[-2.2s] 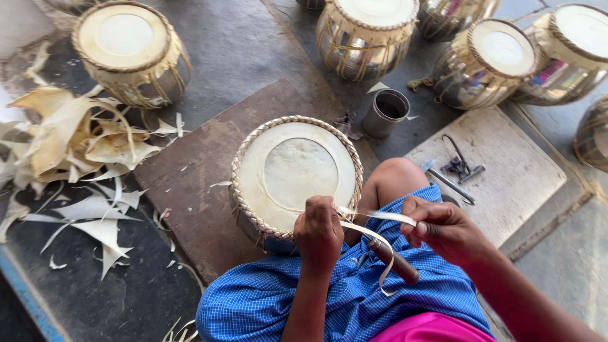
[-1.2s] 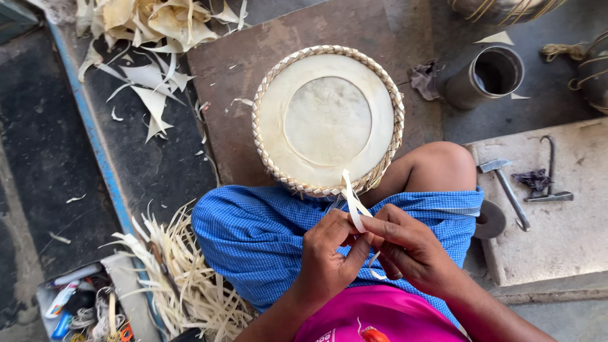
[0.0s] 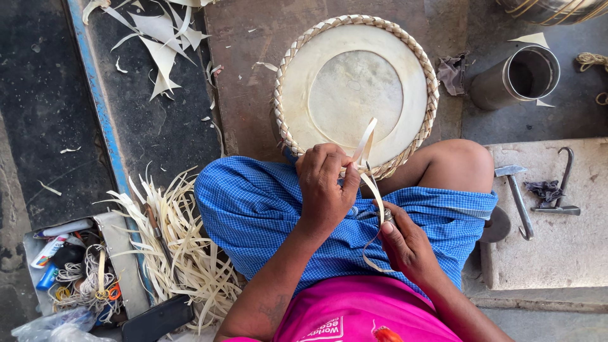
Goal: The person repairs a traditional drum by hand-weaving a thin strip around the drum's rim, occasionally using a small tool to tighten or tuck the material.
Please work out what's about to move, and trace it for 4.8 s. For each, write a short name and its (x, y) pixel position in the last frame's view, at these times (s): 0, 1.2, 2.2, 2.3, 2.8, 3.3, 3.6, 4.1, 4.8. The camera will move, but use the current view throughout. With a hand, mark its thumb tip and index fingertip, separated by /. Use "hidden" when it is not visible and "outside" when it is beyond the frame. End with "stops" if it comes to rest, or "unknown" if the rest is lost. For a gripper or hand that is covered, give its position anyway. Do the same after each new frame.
metal drum with braided rawhide rim: (355, 99) (362, 93) (354, 103) (355, 104) (355, 103) (355, 111) (354, 102) (347, 122) (336, 112)
thin rawhide strip: (368, 176) (378, 184) (370, 182) (369, 186) (380, 213) (375, 214) (417, 212) (386, 137) (343, 47)
wooden-handled awl: (388, 226) (417, 277) (388, 257) (388, 257) (388, 257) (388, 257) (388, 257) (388, 277) (372, 154)
left hand: (354, 166)/(350, 162) (369, 173)/(367, 167) (366, 175)/(363, 172) (367, 177)/(362, 173) (347, 188)/(360, 166) (348, 187)/(354, 176) (349, 183)/(353, 177) (361, 98)/(344, 94) (359, 104)/(342, 91)
right hand: (385, 223)/(377, 203) (424, 299)/(413, 268) (376, 185)/(374, 196) (377, 191)/(380, 199) (455, 198)/(440, 204) (388, 211)/(389, 231) (426, 244)/(424, 248) (404, 288)/(388, 262) (407, 182)/(410, 144)

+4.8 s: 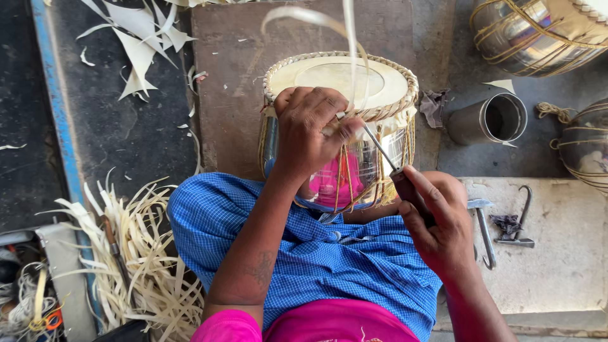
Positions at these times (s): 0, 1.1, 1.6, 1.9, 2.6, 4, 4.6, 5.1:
metal drum with braided rawhide rim: (339, 129) (332, 121) (322, 112) (319, 116) (318, 116) (339, 115) (351, 126) (361, 121)
thin rawhide strip: (353, 66) (381, 85) (383, 95) (376, 121) (360, 110) (379, 150) (392, 87) (372, 104)
wooden-handled awl: (401, 181) (429, 112) (423, 131) (419, 135) (381, 150) (383, 180) stops
left hand: (365, 124)/(345, 109) (368, 121)/(352, 108) (354, 115)/(337, 106) (350, 118)/(332, 106) (345, 110)/(328, 100) (365, 141)/(357, 128) (387, 122)/(381, 113) (402, 138)/(392, 124)
right hand: (403, 203)/(409, 167) (461, 134)/(434, 100) (453, 151)/(437, 117) (432, 161)/(420, 126) (392, 171)/(396, 141) (414, 166)/(411, 156) (405, 117)/(403, 102) (394, 133)/(406, 97)

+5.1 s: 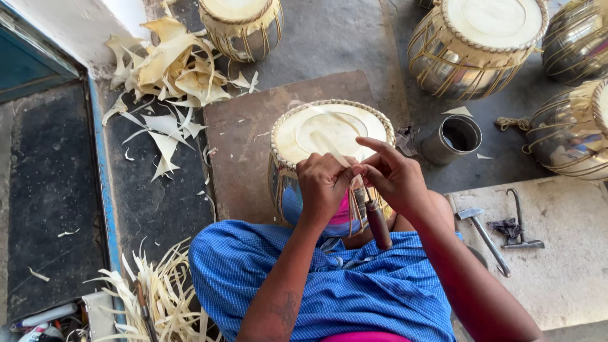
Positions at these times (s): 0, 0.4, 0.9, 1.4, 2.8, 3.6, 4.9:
thin rawhide strip: (336, 152) (334, 149) (353, 152) (348, 153) (354, 155) (356, 162) (327, 89)
wooden-handled awl: (375, 217) (375, 217) (375, 217) (375, 217) (375, 217) (375, 217) (344, 183)
left hand: (362, 167)/(354, 162) (356, 165)/(350, 165) (351, 161)/(344, 163) (355, 161)/(349, 160) (349, 157)/(344, 157) (357, 162)/(348, 162) (343, 136)/(335, 132)
right hand: (360, 168)/(359, 143) (368, 157)/(357, 143) (370, 161)/(365, 152) (366, 162)/(362, 152) (365, 160)/(360, 152) (366, 163)/(368, 159) (346, 190)/(351, 165)

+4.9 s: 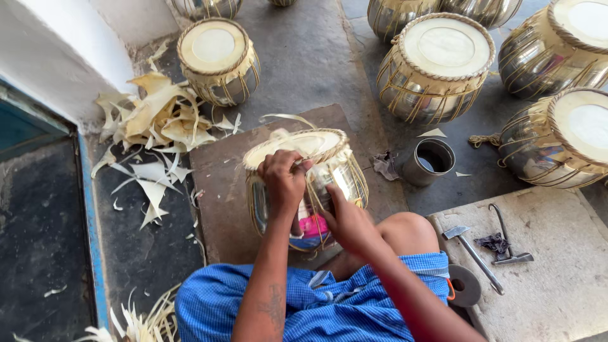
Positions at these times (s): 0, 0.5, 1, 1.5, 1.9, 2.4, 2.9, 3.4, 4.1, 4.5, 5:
metal drum with braided rawhide rim: (306, 185) (306, 185) (314, 187) (301, 186) (301, 186) (297, 186) (298, 185) (292, 185) (289, 189) stops
thin rawhide strip: (293, 120) (312, 109) (331, 167) (324, 216) (328, 224) (327, 211) (325, 213) (319, 204) (316, 207) (314, 207) (280, 165)
wooden-handled awl: (323, 204) (363, 318) (388, 323) (388, 323) (388, 323) (385, 312) (368, 213) (353, 193) (353, 188) (352, 200) (332, 207)
left hand: (313, 160)/(306, 158) (309, 152)/(303, 151) (318, 197)/(311, 187) (314, 206)/(307, 198) (312, 203)/(304, 186) (305, 178)/(299, 181) (301, 179)/(294, 173) (312, 183)/(296, 173) (317, 186)/(291, 184) (312, 182)/(288, 183) (307, 179)/(287, 183)
right hand: (325, 210)/(327, 186) outside/(361, 323) (323, 208)/(336, 198) (347, 245)/(354, 239) (349, 263)/(354, 256) (399, 331)/(379, 309) (376, 233)/(365, 199) (358, 206)/(346, 181) (355, 198)/(340, 175) (350, 206)/(342, 186) (327, 213)/(327, 191)

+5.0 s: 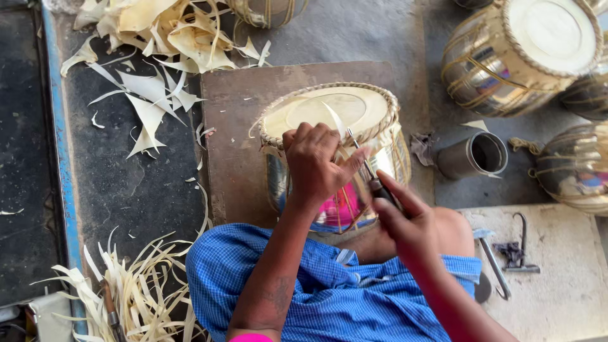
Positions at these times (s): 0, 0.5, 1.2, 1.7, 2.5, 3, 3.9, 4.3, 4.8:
metal drum with braided rawhide rim: (335, 154) (354, 153) (363, 168) (372, 169) (363, 167) (357, 170) (353, 170) (358, 160) (345, 156)
thin rawhide strip: (337, 123) (377, 215) (401, 223) (378, 204) (370, 206) (368, 210) (364, 199) (372, 196) (378, 229)
wooden-handled awl: (378, 188) (377, 217) (387, 250) (387, 250) (387, 250) (387, 250) (387, 250) (380, 239) (372, 339)
left hand: (368, 152)/(338, 148) (376, 183)/(365, 180) (371, 197)/(374, 189) (384, 205)/(376, 190) (379, 199)/(371, 199) (372, 199)/(362, 204) (380, 196)/(367, 198) (385, 202)/(376, 193) (355, 178)/(356, 173)
right hand: (379, 198)/(381, 169) (367, 232)/(382, 199) (448, 249)/(425, 243) (384, 195)/(379, 187) (391, 200)/(409, 170) (399, 198)/(403, 181) (387, 192)/(392, 187) (377, 247)/(368, 228) outside

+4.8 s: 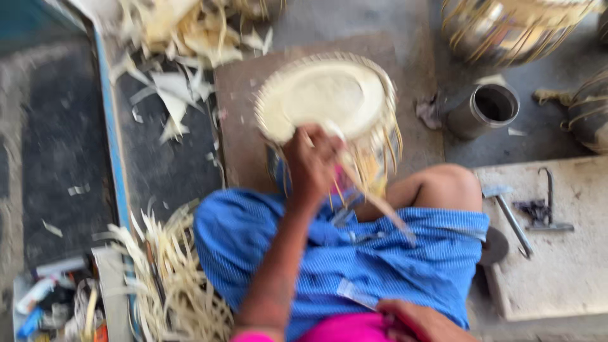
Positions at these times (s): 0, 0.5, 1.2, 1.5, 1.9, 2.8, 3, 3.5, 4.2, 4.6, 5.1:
metal drum with braided rawhide rim: (330, 125) (346, 122) (339, 122) (336, 118) (340, 114) (346, 121) (348, 121) (348, 122) (344, 112) (338, 121) (338, 129)
thin rawhide strip: (366, 192) (363, 168) (358, 175) (355, 179) (374, 196) (377, 185) (377, 186) (377, 188) (363, 181) (356, 184) hidden
wooden-handled awl: (380, 307) hidden hidden hidden hidden hidden (528, 276) (528, 161) (509, 194) (497, 214) (429, 199)
left hand: (341, 145)/(341, 140) (368, 181)/(350, 150) (361, 186)/(365, 164) (357, 179)/(362, 164) (358, 177)/(359, 160) (359, 174)/(351, 149) (359, 173)/(351, 152) (359, 168)/(352, 152) (358, 160)/(354, 151) (346, 168)/(341, 157) (341, 185)/(340, 175)
right hand: (395, 332)/(383, 307) (390, 189)/(393, 184) (366, 181)/(369, 184) (362, 193)/(368, 195) (418, 207)/(420, 205) (481, 269)/(478, 269) (526, 246)/(510, 249) (531, 179)/(546, 170) (484, 134)/(488, 122) (470, 157)/(476, 142) (408, 175)/(406, 154)

